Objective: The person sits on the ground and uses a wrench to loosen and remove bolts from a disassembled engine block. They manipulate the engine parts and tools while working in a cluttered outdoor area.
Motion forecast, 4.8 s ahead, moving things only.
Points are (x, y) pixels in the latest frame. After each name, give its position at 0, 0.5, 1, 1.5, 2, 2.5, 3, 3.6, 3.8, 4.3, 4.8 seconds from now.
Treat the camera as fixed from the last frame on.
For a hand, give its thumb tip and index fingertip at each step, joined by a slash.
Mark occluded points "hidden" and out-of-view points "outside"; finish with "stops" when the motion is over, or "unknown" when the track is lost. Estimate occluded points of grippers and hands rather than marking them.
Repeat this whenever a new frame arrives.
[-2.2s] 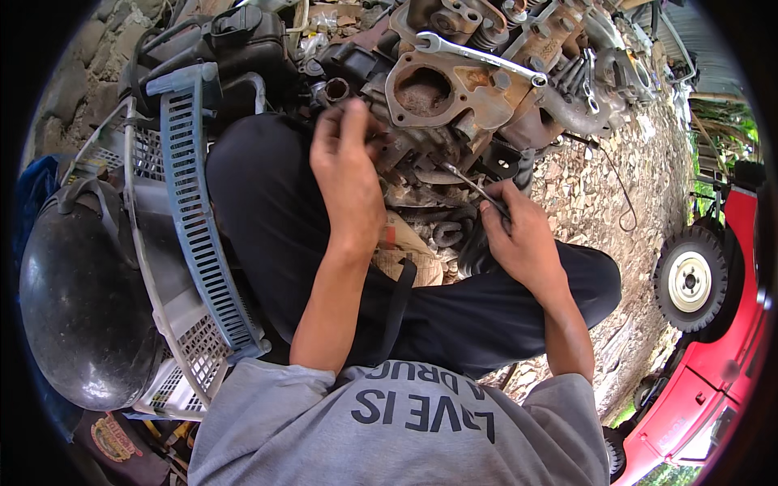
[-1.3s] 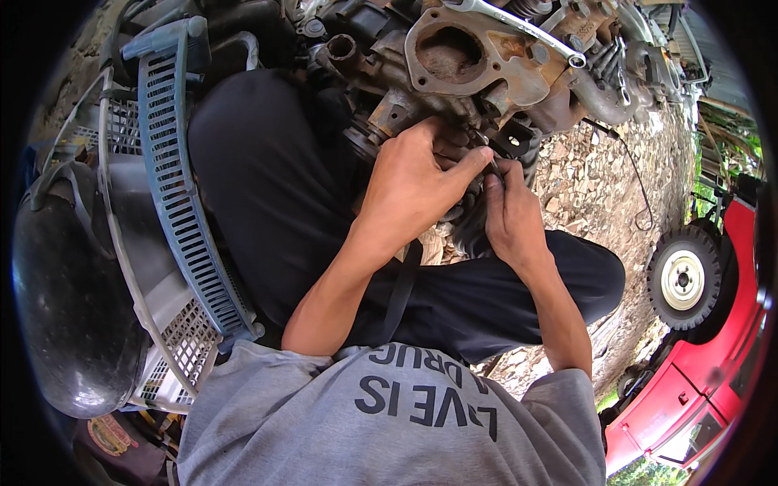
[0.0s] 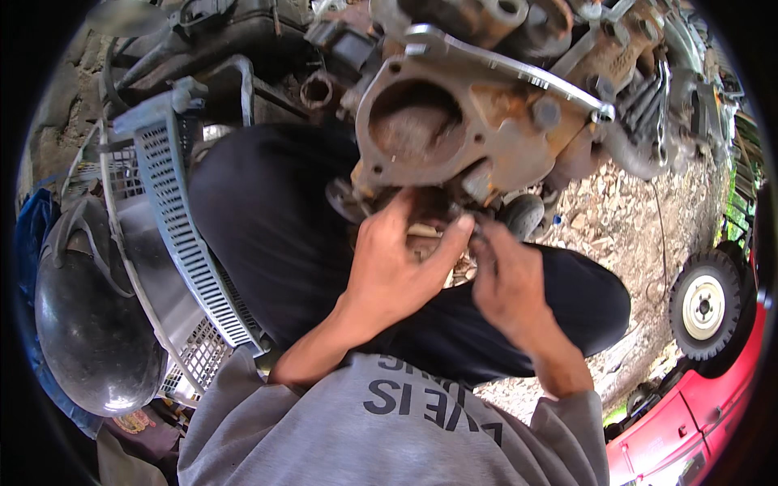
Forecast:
short steel open-end wrench: (472, 226) (500, 205) (502, 199) (505, 194) (509, 206) (507, 199) (517, 204) (557, 221) (553, 216) (491, 220) (483, 201)
left hand: (465, 220)/(445, 198) (468, 202)/(468, 183) (470, 193)/(468, 179) (478, 194)/(474, 178) (493, 202)/(473, 177) (491, 199)/(489, 205) (492, 182)/(514, 213) (491, 196)/(476, 181) (469, 190)/(457, 175) (429, 173)/(443, 179) (455, 195)/(437, 168)
right hand: (471, 243)/(474, 225) (494, 217)/(483, 214) (491, 208)/(492, 199) (496, 206)/(495, 201) (507, 195)/(498, 235) (499, 202)/(500, 236) (514, 206)/(528, 248) (563, 235)/(574, 243) (557, 226)/(568, 240) (509, 256)/(515, 237) (497, 242)/(500, 213)

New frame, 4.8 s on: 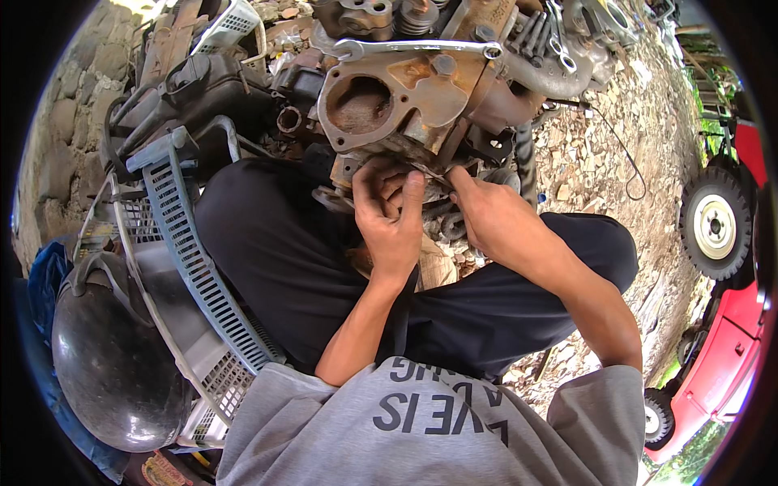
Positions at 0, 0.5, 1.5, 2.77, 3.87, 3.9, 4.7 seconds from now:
short steel open-end wrench: (445, 181) (442, 177) (452, 163) (470, 198) (457, 179) (457, 177) (467, 179)
right hand: (471, 212)/(463, 185) (455, 200)/(455, 186) (469, 175)/(472, 167) (481, 212)/(488, 192) (467, 193)/(465, 174) (467, 192)/(467, 173) (475, 196)/(487, 190)

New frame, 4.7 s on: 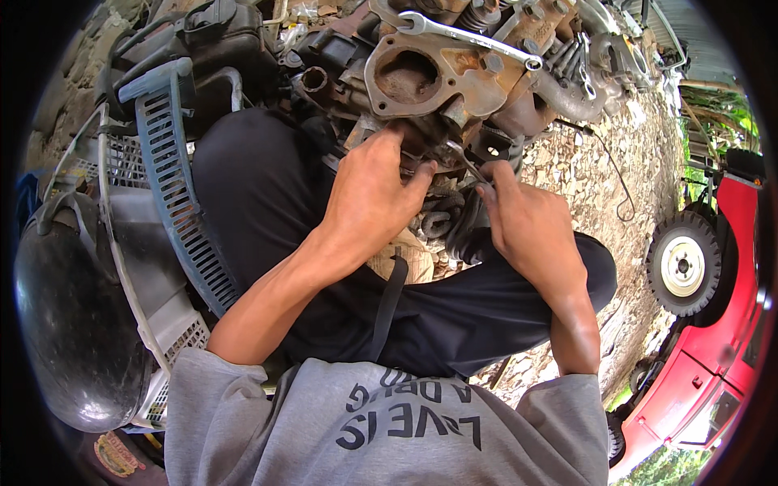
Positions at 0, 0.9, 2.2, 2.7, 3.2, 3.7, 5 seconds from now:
short steel open-end wrench: (479, 174) (448, 173) (474, 199) (438, 170) (425, 162) (436, 165) (497, 179)
left hand: (428, 166)/(415, 147) (424, 165)/(411, 145) (425, 169)/(418, 153) (409, 163)/(407, 144) (415, 160)/(409, 137) (423, 164)/(412, 141) (424, 156)/(411, 149)
right hand: (484, 191)/(497, 187) (461, 201)/(464, 169) (495, 233)/(496, 219) (452, 201)/(450, 168) (423, 172)/(423, 158) (427, 174)/(431, 164) (508, 189)/(504, 178)

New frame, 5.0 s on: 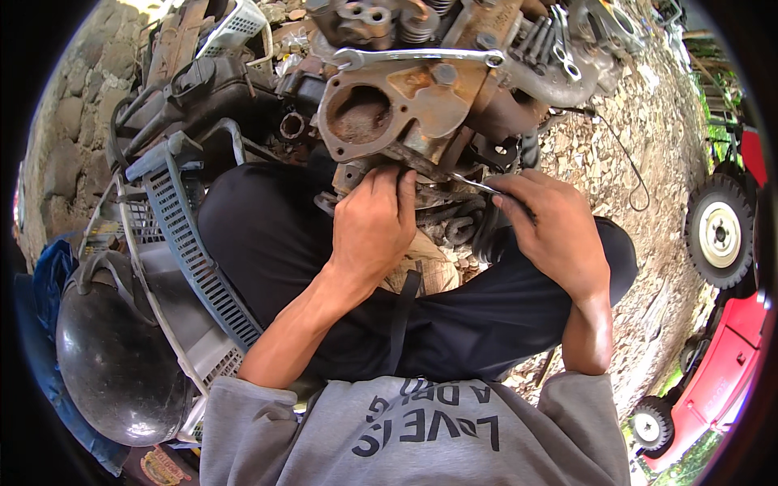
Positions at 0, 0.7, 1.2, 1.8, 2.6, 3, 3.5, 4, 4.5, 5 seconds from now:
short steel open-end wrench: (490, 190) (482, 200) (470, 200) (476, 192) stops
left hand: (412, 179)/(399, 173) (384, 161)/(396, 183) (400, 166)/(411, 180) (382, 163)/(410, 183) (385, 168)/(399, 187) (388, 163)/(396, 189) (384, 163)/(407, 184) (380, 165)/(403, 184) stops
right hand: (502, 199)/(498, 186) (496, 211)/(491, 200) (491, 213)/(483, 200) (492, 202)/(488, 192) (492, 206)/(490, 198) (485, 206)/(481, 193) (491, 206)/(487, 199) stops

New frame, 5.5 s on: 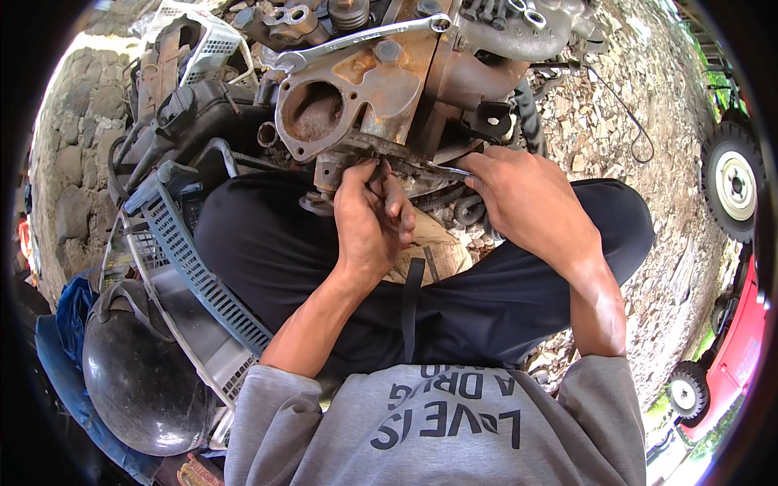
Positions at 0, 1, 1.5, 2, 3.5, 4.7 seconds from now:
short steel open-end wrench: (464, 173) (464, 172) (464, 171) (465, 172) (517, 115) (585, 182)
short dark threaded bolt: (378, 169) (372, 166) (372, 164) (375, 165) (405, 167) (504, 259)
left hand: (357, 154)/(390, 168) (353, 155)/(385, 169) (356, 154)/(391, 166) (355, 154)/(386, 167) (376, 155)/(420, 161) (469, 222)/(510, 272)
right hand: (485, 181)/(479, 173) (483, 185)/(479, 175) (481, 182)/(480, 174) (482, 183)/(481, 175) (516, 135)/(510, 134) (544, 265)/(525, 228)

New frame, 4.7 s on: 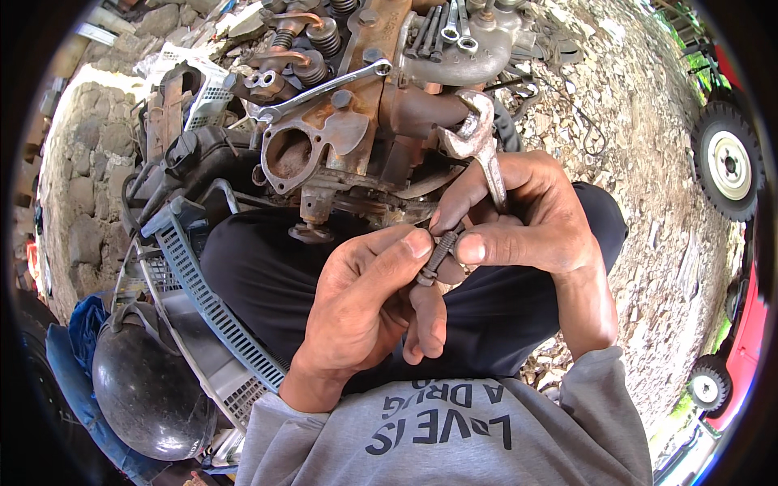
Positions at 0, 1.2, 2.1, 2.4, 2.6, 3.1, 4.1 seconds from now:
short steel open-end wrench: (492, 176) (459, 164) (562, 90) (555, 94) (551, 94) (475, 137) (380, 187)
short dark threaded bolt: (439, 256) (426, 209) (415, 66) (411, 36) (409, 20) (408, 28) hidden
left hand: (397, 225)/(446, 267) (407, 203)/(418, 203) (408, 25)/(398, 16) (411, 31)/(404, 16) (401, 35)/(396, 14) (251, 55)/(266, 59) (308, 179)/(313, 167)
right hand: (464, 254)/(443, 224) (438, 192)/(437, 199) (536, 96)/(521, 117) (531, 99)/(521, 125) (528, 101)/(521, 128) (481, 155)/(480, 144) (379, 203)/(383, 189)

